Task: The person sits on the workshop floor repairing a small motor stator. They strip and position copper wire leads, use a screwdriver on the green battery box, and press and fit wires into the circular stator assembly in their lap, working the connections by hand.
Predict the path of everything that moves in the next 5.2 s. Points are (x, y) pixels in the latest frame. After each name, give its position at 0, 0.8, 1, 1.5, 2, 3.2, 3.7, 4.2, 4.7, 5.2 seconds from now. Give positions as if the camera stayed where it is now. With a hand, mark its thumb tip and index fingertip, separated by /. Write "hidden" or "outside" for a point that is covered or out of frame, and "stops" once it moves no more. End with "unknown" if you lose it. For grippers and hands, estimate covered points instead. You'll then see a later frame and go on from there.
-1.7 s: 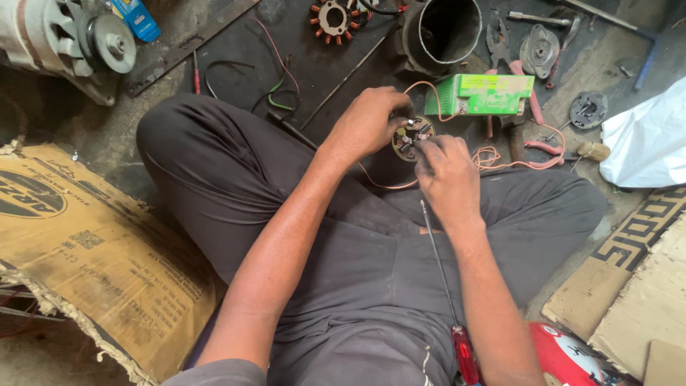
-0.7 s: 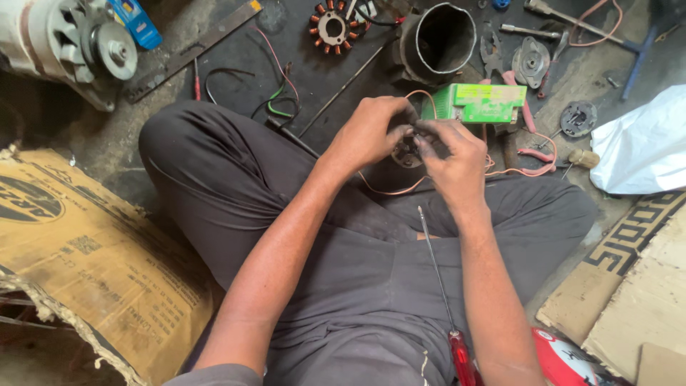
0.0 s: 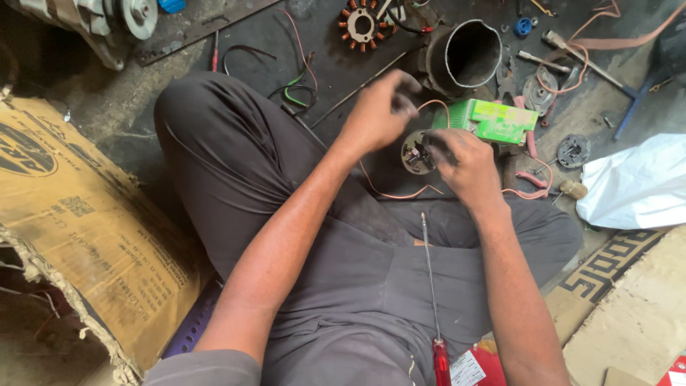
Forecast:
green battery: (490, 121) (490, 121) (490, 121) (490, 121) (490, 121) (490, 121) (490, 121) (512, 136) (467, 114) (515, 129)
orange wire: (581, 64) (581, 64) (581, 64) (581, 64) (581, 64) (546, 161) (580, 139) (571, 122) (569, 122) (584, 127)
left hand: (409, 108)/(415, 86) (405, 102)/(401, 88) (400, 119)/(403, 103) (406, 119)/(403, 102) (430, 128)/(431, 114) (517, 265)/(525, 255) (511, 181)/(516, 161) (515, 156)/(525, 141) (518, 129)/(525, 119) (552, 176)/(560, 169)
right hand: (432, 153)/(433, 131) (420, 147)/(414, 131) (426, 151)/(417, 126) (433, 154)/(424, 126) (642, 99)/(656, 54) (516, 283)/(533, 264) (565, 208)/(577, 197) (533, 162)/(540, 151) (526, 164)/(535, 152) (559, 183)/(572, 172)

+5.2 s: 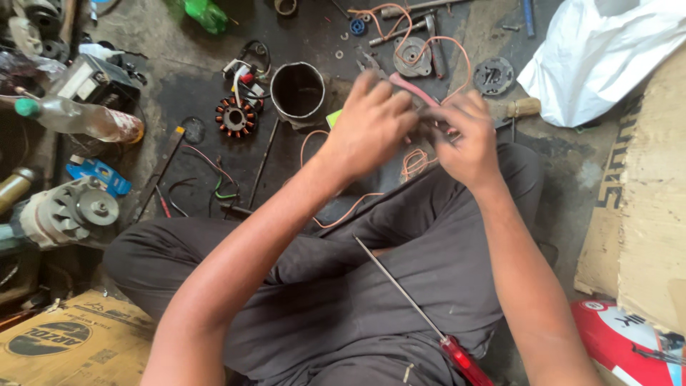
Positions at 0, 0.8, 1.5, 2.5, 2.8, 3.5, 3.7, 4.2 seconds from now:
red-handled screwdriver: (426, 316) (426, 316) (426, 316) (426, 316) (426, 316) (426, 316) (422, 321) (443, 239)
green battery: (336, 119) (336, 119) (392, 110) (382, 129) (376, 136) (370, 133) stops
orange wire: (461, 48) (464, 53) (460, 59) (459, 61) (454, 65) (464, 72) (465, 84) (467, 85)
left hand: (407, 131)/(409, 121) (412, 131)/(418, 140) (392, 110)/(383, 101) (398, 97)/(399, 83) (397, 105)/(395, 89) (392, 119)/(388, 86) (392, 118)/(386, 84) (394, 124)/(384, 90)
right hand: (430, 129)/(427, 113) (428, 143)/(432, 130) (417, 114)/(418, 110) (410, 118)/(416, 111) (411, 121)/(411, 116) (493, 235)/(500, 226) (449, 378)/(466, 331) (455, 292)/(467, 269)

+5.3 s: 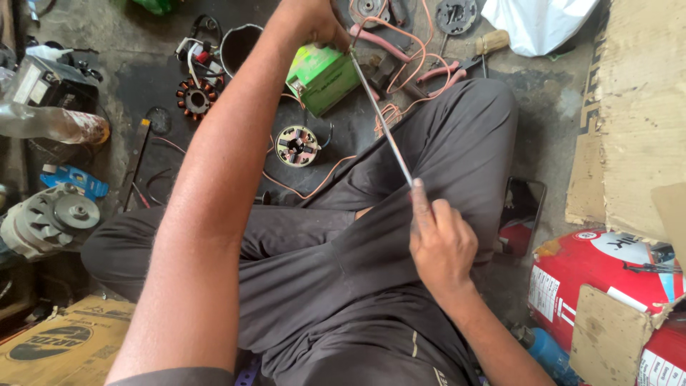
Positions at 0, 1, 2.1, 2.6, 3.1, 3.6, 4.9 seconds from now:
red-handled screwdriver: (399, 157) (429, 132) (412, 139) (410, 143) (410, 136) (404, 132) (391, 156)
orange wire: (422, 47) (422, 40) (417, 38) (417, 35) (414, 31) (413, 27) (396, 7)
left hand: (349, 54)/(337, 37) (344, 49)/(334, 33) (346, 48)/(330, 33) (341, 45)/(334, 30) (335, 60)/(334, 45) (337, 49)/(333, 39) (340, 51)/(330, 29)
right hand: (416, 212)/(416, 181) (459, 179)/(473, 166) (452, 182)/(453, 175) (436, 199)/(447, 178) (447, 178)/(447, 173) (444, 171)/(441, 168) (428, 214)/(439, 194)

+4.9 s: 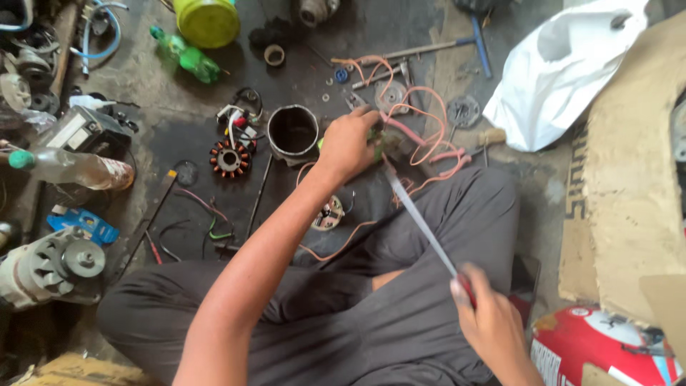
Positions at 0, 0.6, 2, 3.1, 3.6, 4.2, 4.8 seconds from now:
red-handled screwdriver: (433, 240) (420, 332) stops
orange wire: (325, 258) (325, 258) (334, 256) (357, 307) (319, 284) (342, 267) (331, 272)
orange wire: (435, 116) (425, 113) (491, 212) (427, 230) (404, 206) (362, 197) (381, 191)
left hand: (383, 142)/(376, 124) (385, 199)/(383, 164) (406, 200)/(394, 189) (320, 304)/(331, 279) (371, 302)/(369, 298) (309, 246)/(305, 243) (269, 220)/(266, 218)
right hand: (455, 292)/(463, 273) (423, 70)/(421, 50) (617, 258)/(614, 243) (428, 351)/(418, 327) (404, 288)/(403, 250) (342, 243)/(343, 235) (384, 227)/(384, 219)

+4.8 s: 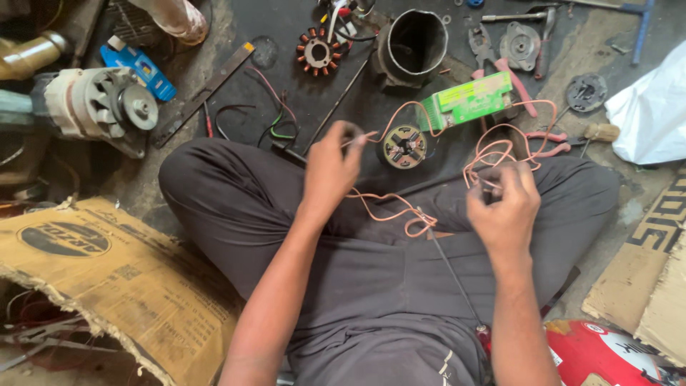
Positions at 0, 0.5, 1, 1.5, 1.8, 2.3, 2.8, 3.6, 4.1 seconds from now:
orange wire: (504, 145) (505, 144) (522, 143) stops
left hand: (365, 133)/(359, 131) (380, 142)/(376, 136) (380, 143)/(381, 135) stops
right hand: (480, 184)/(486, 175) (473, 179)/(480, 168) (456, 148)/(460, 141) (452, 148)/(457, 141) (454, 149)/(457, 143) (448, 155)/(448, 148) (440, 155)/(442, 148) stops

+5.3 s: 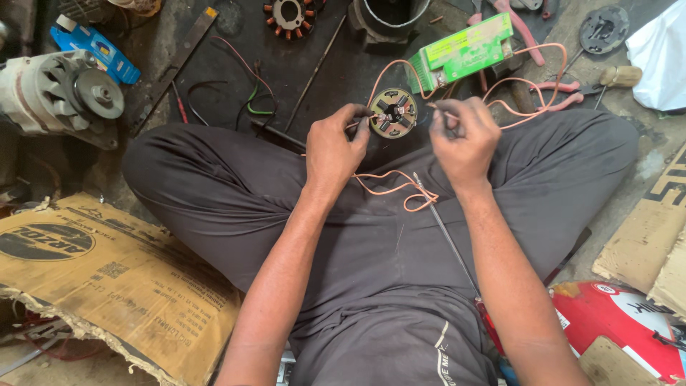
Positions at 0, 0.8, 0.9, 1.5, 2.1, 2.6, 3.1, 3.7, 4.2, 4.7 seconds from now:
orange wire: (520, 96) (522, 96) (521, 97) (517, 98) (508, 105) (507, 105) (501, 106) (524, 97) (528, 95) (521, 98)
right hand: (439, 115)/(440, 106) (449, 106)/(455, 103) (447, 110)/(453, 108) (439, 128)/(445, 125) (406, 143)/(409, 137) (420, 116)/(423, 106) (409, 113)/(410, 104) (461, 108)/(475, 91) (463, 112)/(479, 103) (446, 113)/(459, 104)

